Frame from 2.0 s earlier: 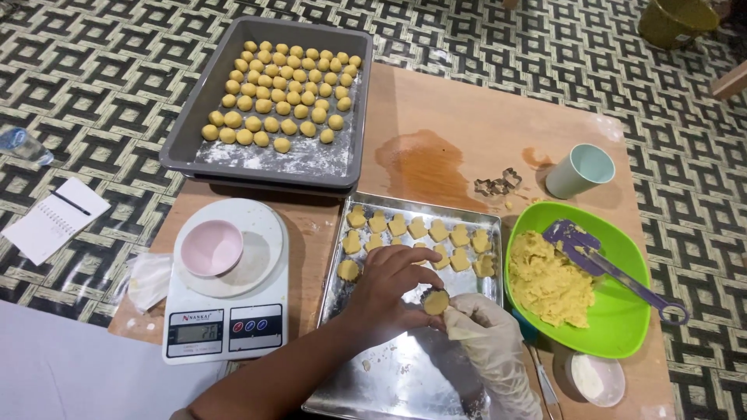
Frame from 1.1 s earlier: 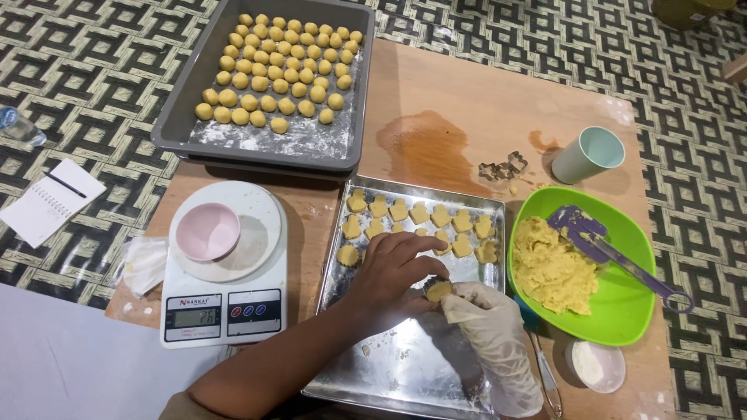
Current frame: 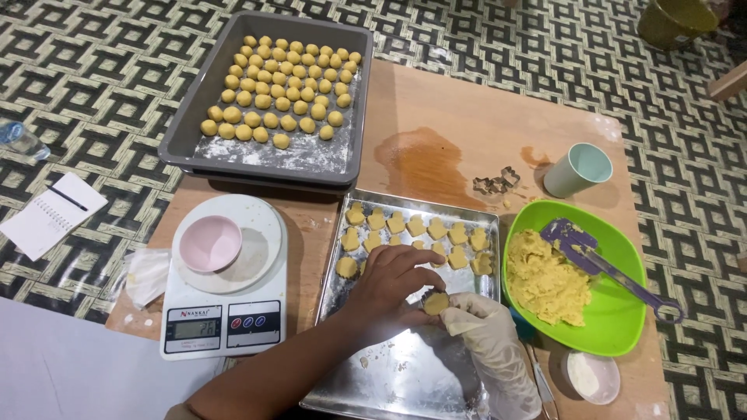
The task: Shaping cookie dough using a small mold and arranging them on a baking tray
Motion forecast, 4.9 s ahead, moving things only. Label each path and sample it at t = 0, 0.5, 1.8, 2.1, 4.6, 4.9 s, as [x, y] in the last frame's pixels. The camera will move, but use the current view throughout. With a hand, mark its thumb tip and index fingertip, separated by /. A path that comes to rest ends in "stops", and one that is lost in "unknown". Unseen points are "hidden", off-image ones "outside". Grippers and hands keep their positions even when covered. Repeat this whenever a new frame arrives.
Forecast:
small round fluted mold filled with dough: [435, 302] [437, 303] [433, 289] [429, 279] stops
left hand: [444, 328]/[438, 291] [444, 329]/[449, 291] [443, 322]/[442, 273] [443, 311]/[440, 266] [448, 306]/[444, 265] [448, 305]/[445, 264]
right hand: [447, 315]/[441, 310] [450, 317]/[445, 310] [469, 297]/[460, 289] [476, 302]/[485, 273] outside outside/[359, 415]

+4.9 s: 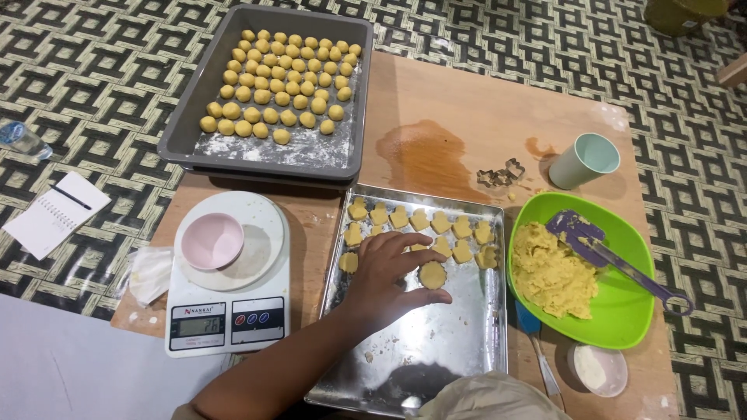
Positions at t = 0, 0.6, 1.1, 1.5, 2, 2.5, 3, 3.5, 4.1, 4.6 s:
small round fluted mold filled with dough: [433, 274] [434, 274] [429, 271] [434, 273] [430, 275] [432, 283] [441, 304] [446, 305] [452, 305] hidden
left hand: [450, 300]/[446, 259] [451, 301]/[447, 260] [444, 301]/[439, 262] [450, 305]/[443, 262] [437, 300]/[438, 261] [451, 315]/[443, 266] [452, 323]/[458, 296] [452, 318]/[459, 293] [461, 327]/[463, 292] [462, 330]/[465, 293]
right hand: outside/[363, 410] outside/[410, 413] [473, 350]/[467, 319] [495, 319]/[499, 266] [474, 334]/[475, 293] [485, 304]/[478, 279] [436, 315]/[433, 306] stops

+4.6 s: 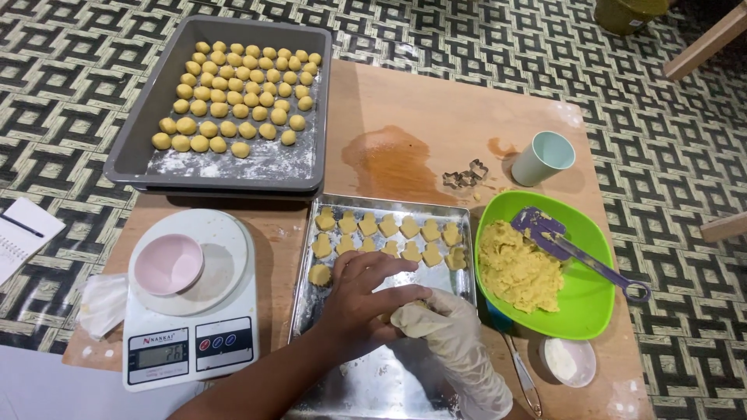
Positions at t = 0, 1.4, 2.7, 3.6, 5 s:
small round fluted mold filled with dough: hidden [414, 305] [408, 303] [400, 292] hidden
left hand: [425, 333]/[426, 296] [413, 325]/[415, 294] [412, 340]/[414, 292] [417, 317]/[415, 273] [415, 328]/[422, 285]
right hand: [403, 317]/[402, 308] [417, 317]/[411, 297] [422, 314]/[419, 283] [465, 410]/[448, 398] [408, 300]/[400, 293]

